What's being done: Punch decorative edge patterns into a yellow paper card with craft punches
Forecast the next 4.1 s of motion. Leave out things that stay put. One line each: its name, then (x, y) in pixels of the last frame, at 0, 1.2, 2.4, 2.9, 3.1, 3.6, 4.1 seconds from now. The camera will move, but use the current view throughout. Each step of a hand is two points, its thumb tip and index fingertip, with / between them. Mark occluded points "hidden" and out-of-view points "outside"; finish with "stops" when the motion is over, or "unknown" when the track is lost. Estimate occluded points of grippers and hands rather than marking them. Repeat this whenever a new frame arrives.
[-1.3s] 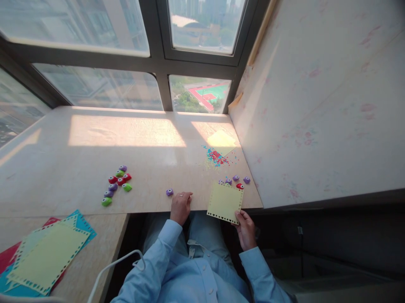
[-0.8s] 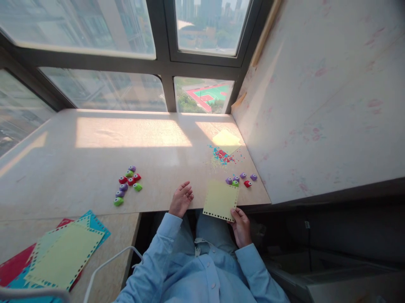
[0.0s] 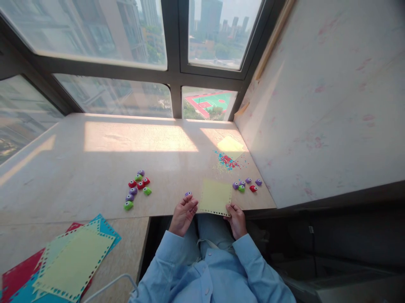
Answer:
yellow paper card with punched edges: (215, 198) (225, 202) (208, 181) stops
left hand: (196, 201)/(191, 197) (213, 167)/(213, 163) (193, 197)/(195, 190) (189, 196)/(193, 191) stops
right hand: (226, 205)/(226, 204) (238, 207)/(236, 207) (219, 184)/(217, 184) stops

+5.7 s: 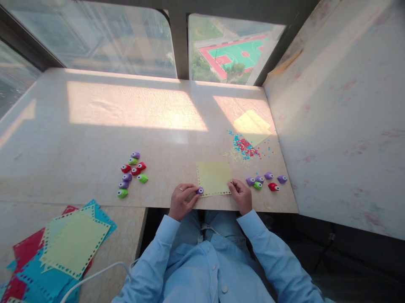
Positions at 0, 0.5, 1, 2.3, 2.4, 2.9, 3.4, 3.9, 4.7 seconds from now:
purple craft punch: (200, 191) (200, 190) (200, 190) (200, 189) (201, 189) (202, 190) (202, 190) (201, 189) (193, 184)
left hand: (198, 194)/(199, 189) (198, 193)/(198, 188) (198, 194)/(198, 188) (202, 184)/(189, 198) (202, 184)/(189, 198) (204, 186)/(192, 199) (203, 186)/(195, 199) (203, 185)/(192, 197) (195, 178)/(190, 191)

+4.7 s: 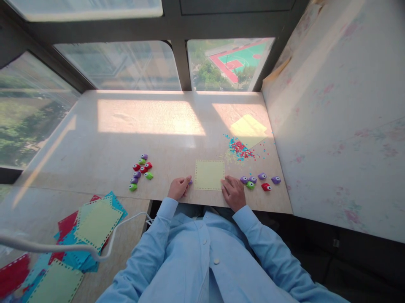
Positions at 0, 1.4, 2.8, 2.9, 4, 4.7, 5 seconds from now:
purple craft punch: (190, 181) (177, 179) (177, 179) (176, 179) (177, 180) stops
left hand: (191, 176)/(187, 187) (179, 178)/(177, 178) (178, 178)/(177, 178) (178, 179)/(176, 178) (179, 180)/(177, 180) stops
right hand: (224, 186)/(220, 181) (188, 181)/(187, 181) (187, 181)/(188, 183) (188, 180)/(188, 182) (190, 179)/(189, 182) (225, 170)/(225, 169) (235, 170)/(235, 170)

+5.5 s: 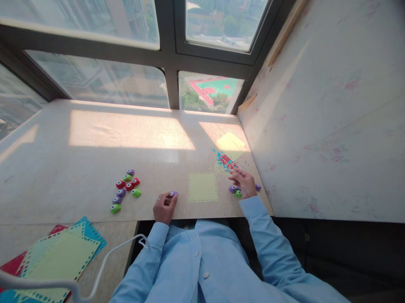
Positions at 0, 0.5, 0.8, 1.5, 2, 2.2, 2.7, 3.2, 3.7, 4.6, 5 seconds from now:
purple craft punch: (173, 194) (173, 194) (193, 193) (220, 198) (223, 194) (221, 194) (221, 192) (221, 191) (221, 190) (218, 191) (219, 197)
left hand: (176, 195)/(172, 195) (176, 193)/(172, 193) (196, 195)/(193, 193) (215, 204)/(217, 200) (211, 198)/(209, 187) (211, 197)/(209, 188) (210, 196)/(208, 188) stops
right hand: (233, 173)/(234, 170) (238, 172)/(238, 170) (215, 193)/(214, 187) (217, 200)/(217, 194) (225, 196)/(221, 191) (224, 197)/(218, 191) (224, 194)/(218, 190) (226, 194)/(219, 188) (226, 193)/(218, 187) (220, 193)/(216, 188) (223, 199)/(218, 195)

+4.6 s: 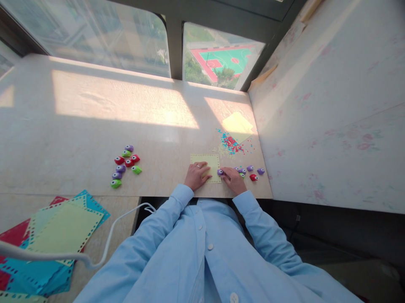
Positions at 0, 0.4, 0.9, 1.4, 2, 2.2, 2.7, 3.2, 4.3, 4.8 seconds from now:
purple craft punch: (220, 173) (221, 179) (221, 174) (221, 174) (221, 174) (221, 174) (220, 174) (220, 173) (227, 173) (233, 168)
right hand: (222, 175)/(219, 169) (225, 181)/(221, 176) (224, 176)/(221, 172) (224, 177)/(221, 172) (223, 176)/(222, 173) (223, 175)/(225, 171) (220, 173)/(224, 174) (220, 173)/(227, 172) (227, 174)/(226, 171) (232, 168)/(233, 168)

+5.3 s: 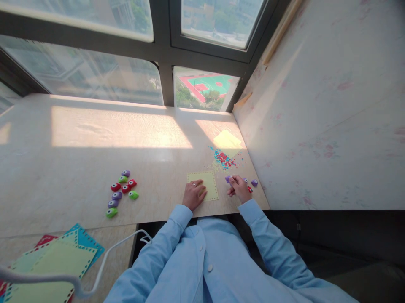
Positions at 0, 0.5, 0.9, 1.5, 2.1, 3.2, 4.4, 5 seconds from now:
purple craft punch: (228, 179) (223, 192) (224, 189) (230, 186) stops
green craft punch: (134, 195) (134, 195) (134, 195) (134, 195) (134, 196) (179, 196) (181, 196) (183, 197)
left hand: (205, 191)/(206, 189) (206, 191)/(206, 190) (203, 195)/(205, 191) (174, 195)/(176, 191) (139, 198)/(129, 194) (179, 199)/(181, 191) stops
right hand: (229, 178)/(229, 180) (224, 193)/(222, 189) (224, 190)/(222, 187) (225, 191)/(221, 189) (213, 196)/(210, 195) (215, 199)/(216, 189) (210, 187)/(212, 192) (212, 185)/(215, 191)

